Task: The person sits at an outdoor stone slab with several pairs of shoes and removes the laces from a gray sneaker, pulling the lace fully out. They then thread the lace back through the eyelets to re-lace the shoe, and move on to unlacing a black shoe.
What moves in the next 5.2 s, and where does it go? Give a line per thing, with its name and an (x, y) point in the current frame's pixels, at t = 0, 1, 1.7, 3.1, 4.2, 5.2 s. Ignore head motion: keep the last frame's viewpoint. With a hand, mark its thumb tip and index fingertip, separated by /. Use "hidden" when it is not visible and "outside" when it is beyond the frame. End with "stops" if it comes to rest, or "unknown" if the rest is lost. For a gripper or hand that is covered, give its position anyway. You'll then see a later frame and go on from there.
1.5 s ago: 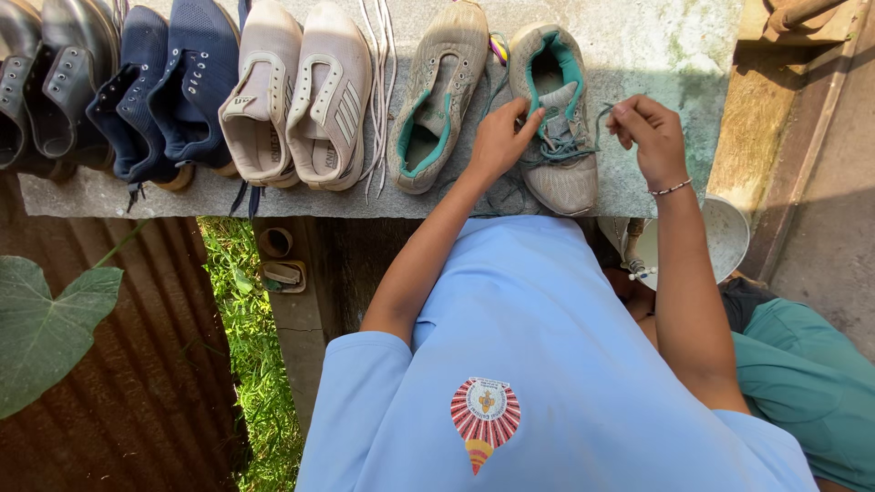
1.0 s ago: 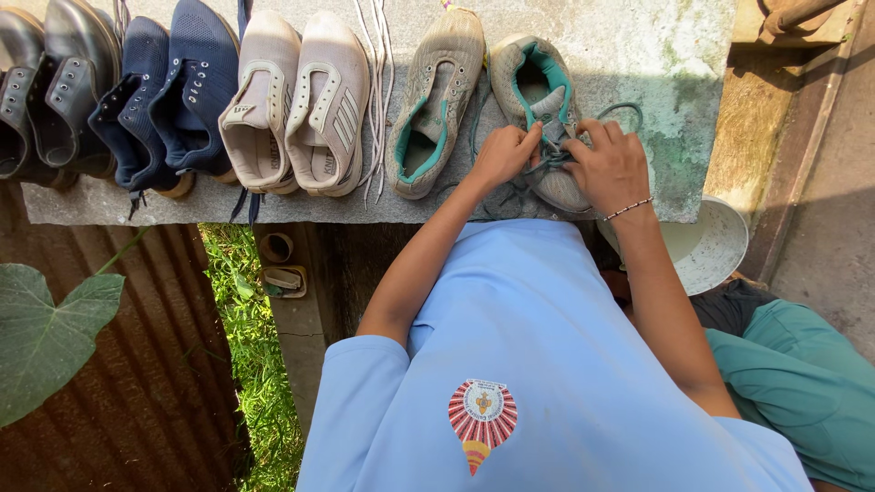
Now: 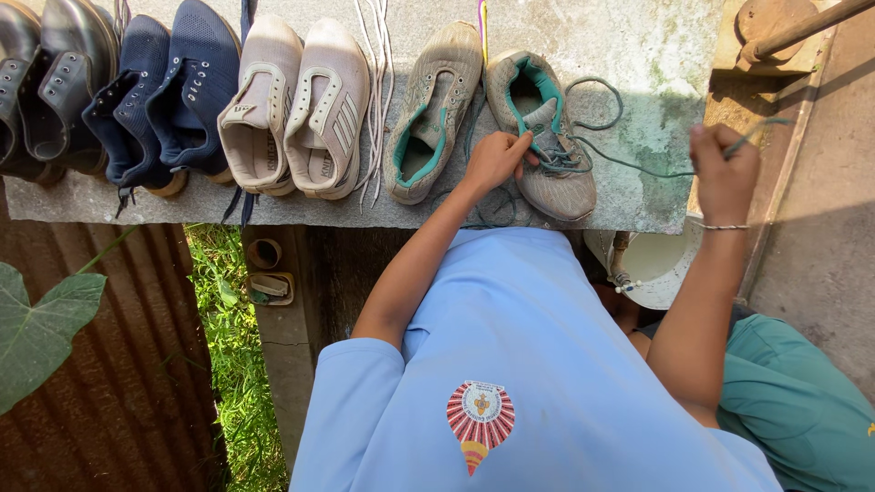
gray-green shoelace: (629, 157) (587, 139) (591, 151) (597, 143) (594, 134) (575, 137)
left hand: (530, 133)/(533, 162) (530, 137)/(529, 154) (545, 149)/(526, 157) (540, 144)/(535, 159) (549, 131)/(523, 146) (521, 123)/(528, 144)
right hand: (698, 128)/(691, 156) (600, 149)/(589, 153) (643, 116)/(621, 128) (554, 163)/(551, 156) (539, 144)/(549, 141) (537, 147)/(539, 159)

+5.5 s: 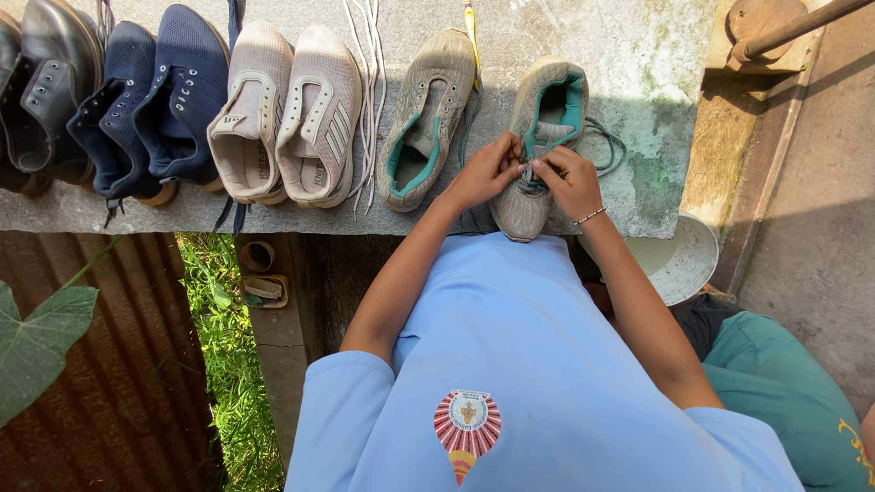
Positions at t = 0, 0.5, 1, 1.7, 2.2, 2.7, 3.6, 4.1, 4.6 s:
left hand: (523, 168)/(515, 153) (528, 164)/(524, 158) (533, 162)/(526, 159) (531, 158)/(526, 153) (536, 140)/(525, 154) (542, 133)/(536, 136) (525, 132)/(511, 139) (534, 141)/(521, 130) (548, 162)/(533, 151)
right hand: (539, 163)/(542, 174) (543, 164)/(555, 166) (544, 162)/(551, 165) (541, 162)/(546, 156) (534, 162)/(544, 164) (538, 163)/(550, 174) (582, 160)/(599, 156) (543, 175)/(550, 173) (547, 190)/(543, 184)

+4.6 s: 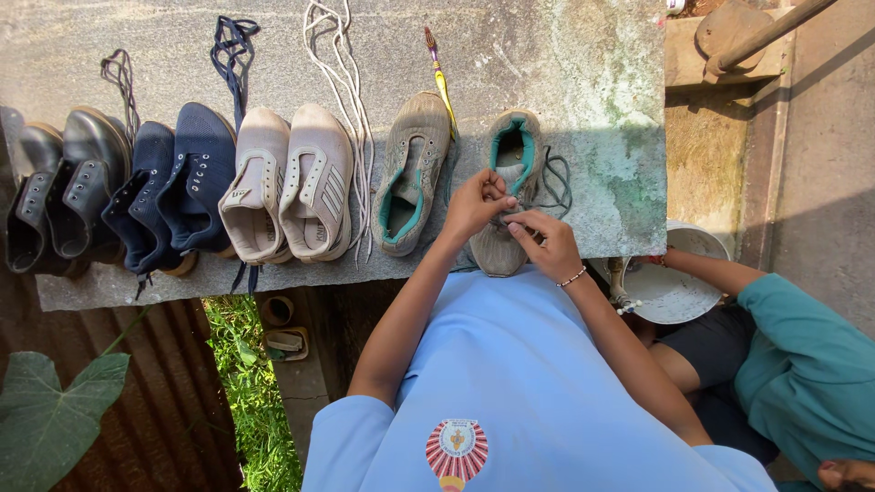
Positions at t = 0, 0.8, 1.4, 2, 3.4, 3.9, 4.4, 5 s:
gray sneaker with teal lining: (509, 191) (531, 163) (520, 162) (517, 155) (512, 175) stops
gray-green shoelace: (533, 195) (528, 196) (495, 187) (537, 179) (533, 195) (541, 192) stops
left hand: (515, 201)/(501, 192) (509, 218)/(510, 220) (440, 222)/(429, 203) (513, 169)/(522, 152) (496, 182)/(492, 185) (533, 184)/(520, 174) (518, 178)/(522, 173) (521, 184)/(521, 176)
right hand: (516, 226)/(512, 221) (550, 158)/(559, 168) (549, 156)/(554, 176) (543, 156)/(542, 172) (534, 174)/(545, 167) (540, 186)/(544, 175) (535, 178)/(540, 176) (536, 174)/(543, 185)

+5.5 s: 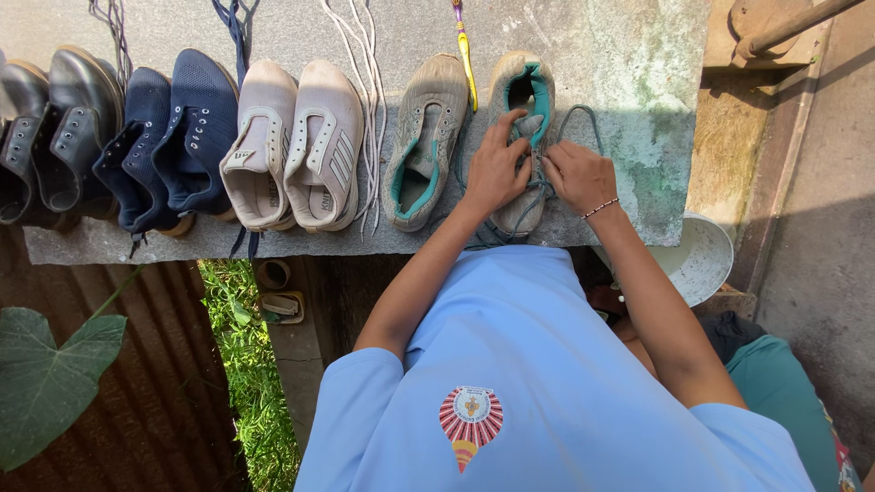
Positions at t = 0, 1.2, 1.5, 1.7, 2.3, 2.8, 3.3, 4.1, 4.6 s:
gray-green shoelace: (545, 167) (545, 176) (532, 168) (537, 167) (529, 105) (504, 177) (494, 167) (583, 167) (554, 169)
left hand: (528, 160)/(523, 154) (526, 141)/(528, 140) (508, 86)/(525, 104) (521, 104)/(516, 113) (468, 179)/(463, 189) (493, 178)/(473, 181) (548, 151)/(521, 147) (515, 138)/(506, 133) (526, 148)/(506, 155)
right hand: (546, 158)/(554, 163) (561, 143)/(564, 154) (546, 169)/(558, 181) (561, 177)/(556, 187) (637, 92)/(618, 57) (534, 183)/(540, 166) (540, 180)/(548, 159) (685, 162)/(670, 151) (563, 163)/(568, 155)

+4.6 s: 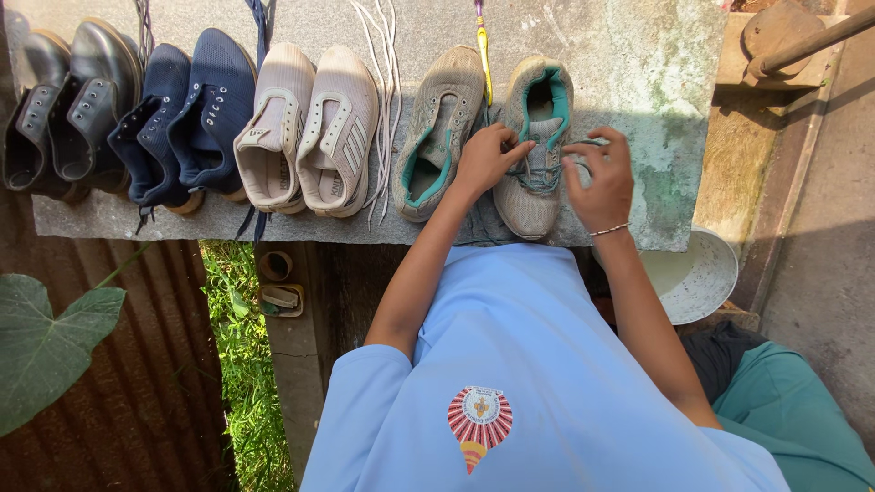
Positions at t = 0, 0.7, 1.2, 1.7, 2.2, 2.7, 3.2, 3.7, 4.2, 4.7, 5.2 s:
gray-green shoelace: (558, 167) (584, 167) (547, 177) (540, 175) (545, 178) (553, 177) (540, 180) (539, 177) (540, 178) (542, 180) (557, 177)
left hand: (531, 146)/(511, 153) (529, 152)/(516, 147) (531, 151)/(513, 158) (529, 159)/(517, 159) (533, 162)/(521, 158) (536, 173)/(532, 171) (531, 170)/(524, 169) (535, 171)/(523, 173) (538, 170)/(526, 168) (541, 159)/(527, 167) (533, 161)/(529, 157)
right hand: (567, 161)/(573, 153) (644, 150)/(640, 156) (560, 167)/(559, 155) (540, 162)/(546, 159) (551, 156)/(551, 170) (562, 166)/(569, 165) (540, 172)/(547, 162) (539, 169)/(545, 168) (554, 169)/(547, 159) (551, 170)/(555, 166) (581, 133)/(584, 145)

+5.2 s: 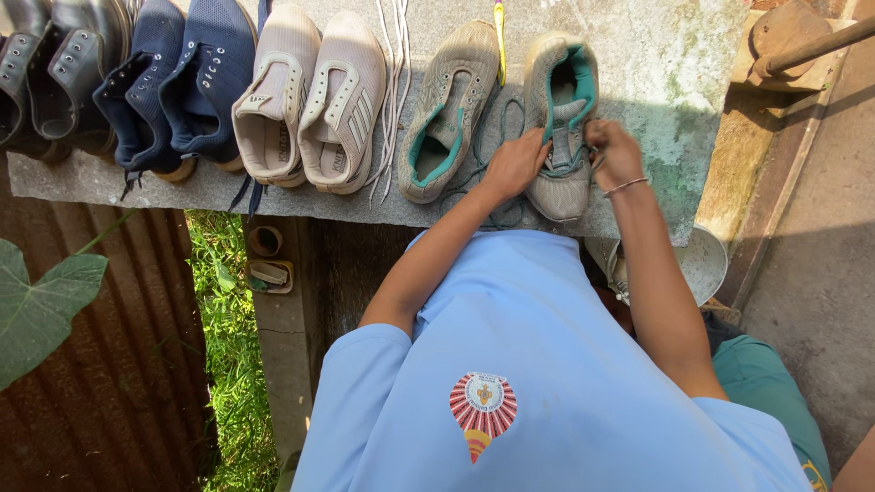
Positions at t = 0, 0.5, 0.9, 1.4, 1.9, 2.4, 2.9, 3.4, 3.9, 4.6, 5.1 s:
gray sneaker with teal lining: (559, 127) (564, 133) (574, 132) (581, 139) (577, 146) (577, 146) (577, 146) (572, 148) (565, 141) (560, 137) (558, 137)
gray-green shoelace: (571, 163) (577, 162) (591, 159) (656, 152) (639, 165) (594, 161) (579, 177) (608, 179) (588, 168) (579, 163) (526, 156)
left hand: (549, 145)/(545, 140) (554, 144)/(540, 150) (593, 223)/(569, 217) (599, 161)/(602, 144) (584, 186)/(581, 169) (531, 160)/(530, 145) (480, 189)/(451, 199) (564, 172)/(551, 163) (549, 170)/(536, 169) (557, 172)/(539, 165) (512, 111)/(485, 78)
right hand: (600, 118)/(602, 131) (611, 132)/(613, 133) (582, 169)/(595, 177) (723, 167)/(716, 165) (683, 165)/(729, 137) (592, 187)/(607, 197) (572, 212)/(585, 210) (561, 202)/(576, 201) (578, 141)/(590, 153) (577, 148)/(584, 156) (577, 149)/(582, 156)

